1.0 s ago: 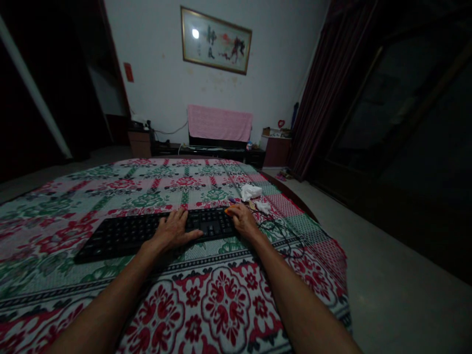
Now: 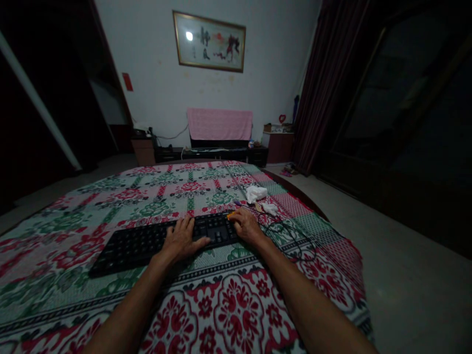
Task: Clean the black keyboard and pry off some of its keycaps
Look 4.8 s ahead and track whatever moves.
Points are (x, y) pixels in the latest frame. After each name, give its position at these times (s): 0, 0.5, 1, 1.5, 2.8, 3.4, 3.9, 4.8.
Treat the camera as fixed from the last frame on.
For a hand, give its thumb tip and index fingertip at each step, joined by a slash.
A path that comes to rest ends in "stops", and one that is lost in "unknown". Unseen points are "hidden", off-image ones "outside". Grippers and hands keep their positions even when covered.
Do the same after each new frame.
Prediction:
small orange keycap puller: (232, 215) (232, 218) (224, 220) (226, 215) (225, 223) (226, 217) (229, 221) (227, 221)
left hand: (207, 238)/(194, 220) (207, 238)/(193, 220) (206, 238)/(193, 220) (206, 239)/(193, 220) (209, 244)/(202, 225) stops
right hand: (237, 222)/(229, 220) (239, 223)/(231, 222) (230, 223)/(223, 225) (233, 219)/(224, 219) (233, 226)/(225, 229) (233, 221)/(224, 223) (237, 224)/(229, 227) (238, 224)/(229, 226)

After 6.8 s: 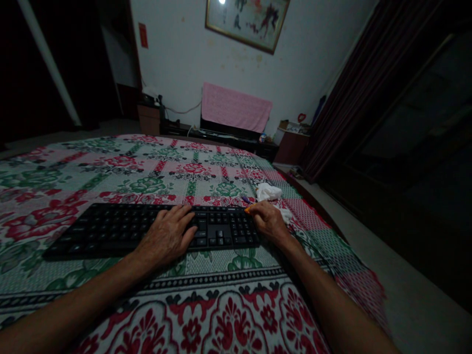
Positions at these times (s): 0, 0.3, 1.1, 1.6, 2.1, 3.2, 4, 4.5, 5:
small orange keycap puller: (249, 209) (253, 213) (250, 213) (253, 217) (253, 223) (257, 226) (248, 230) (248, 237) (241, 238)
right hand: (258, 215)/(249, 214) (260, 216)/(253, 216) (259, 216)/(251, 216) (258, 221)/(252, 221) (257, 224)/(255, 226) (259, 227)/(257, 231) (255, 232)/(248, 231) (256, 240)/(250, 241) (250, 240)/(242, 241)

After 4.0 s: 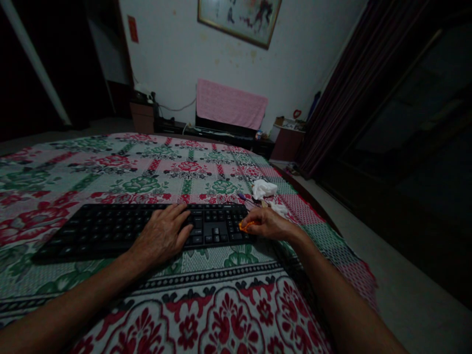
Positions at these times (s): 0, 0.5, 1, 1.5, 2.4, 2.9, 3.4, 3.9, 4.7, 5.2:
small orange keycap puller: (244, 226) (244, 233) (237, 234) (232, 227) (214, 228) (229, 213) (223, 207) (225, 216) (219, 221) (211, 220)
right hand: (250, 228)/(244, 228) (252, 236)/(246, 237) (246, 236)/(238, 237) (239, 230)/(233, 228) (222, 230)/(216, 229) (235, 216)/(229, 216) (227, 209)/(225, 213) (228, 218)/(228, 222) (224, 223)/(221, 225) (219, 223)/(213, 226)

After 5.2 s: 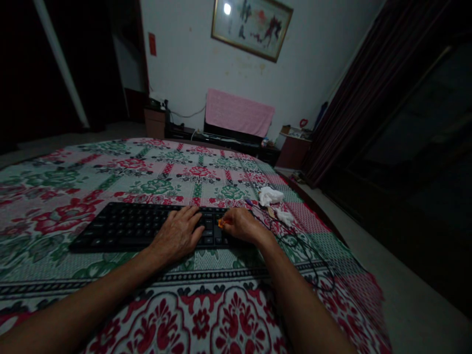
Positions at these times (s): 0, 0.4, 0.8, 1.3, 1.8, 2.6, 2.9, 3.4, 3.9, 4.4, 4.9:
small orange keycap puller: (221, 223) (219, 205) (213, 210) (231, 212) (212, 207) (227, 206) (213, 212) (232, 211) (228, 215) (224, 216) (224, 215)
left hand: (202, 228)/(204, 217) (202, 227)/(203, 217) (202, 227)/(203, 217) (202, 227)/(204, 216) (202, 228)/(204, 217) (202, 227)/(203, 217) (202, 227)/(203, 217) (202, 227)/(203, 216) (215, 222)/(217, 204) (218, 213)/(225, 210) (219, 217)/(223, 214)
right hand: (228, 226)/(223, 229) (224, 207)/(220, 207) (218, 209)/(218, 212) (238, 215)/(234, 217) (216, 208)/(212, 208) (231, 207)/(227, 207) (219, 212)/(213, 213) (238, 212)/(233, 214) (233, 214)/(226, 215) (228, 218)/(224, 212) (233, 212)/(225, 209)

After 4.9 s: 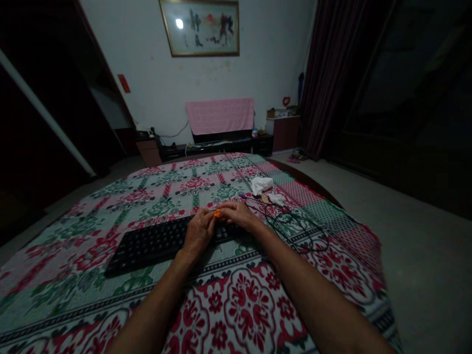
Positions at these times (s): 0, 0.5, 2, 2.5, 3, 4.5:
small orange keycap puller: (218, 214) (223, 221) (227, 227) (230, 230) (228, 237) (207, 214)
left hand: (214, 217)/(218, 214) (215, 222)/(220, 221) (222, 226)/(225, 231) (225, 232)/(228, 236) (220, 236)/(221, 243) (200, 215)/(201, 220)
right hand: (223, 210)/(218, 209) (234, 213)/(232, 212) (239, 209)/(233, 210) (239, 209)/(233, 211) (239, 210)/(233, 210) (220, 214)/(217, 210)

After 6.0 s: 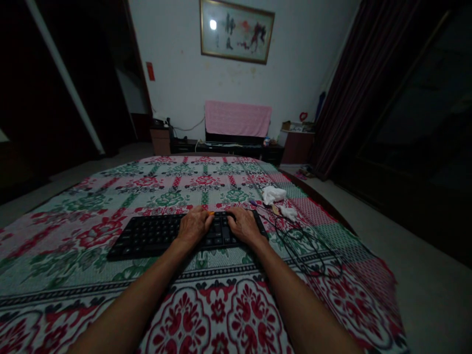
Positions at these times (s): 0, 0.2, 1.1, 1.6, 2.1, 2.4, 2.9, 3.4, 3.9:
small orange keycap puller: (211, 214) (210, 216) (214, 220) (218, 220) (222, 222) (211, 213) (204, 216) (207, 215) (213, 219)
left hand: (213, 216)/(208, 221) (208, 215)/(208, 215) (205, 222)/(210, 226) (212, 222)/(216, 227) (215, 223)/(218, 227) (206, 215)/(213, 217) (199, 216)/(205, 219) (202, 217)/(207, 219) (208, 219)/(213, 222)

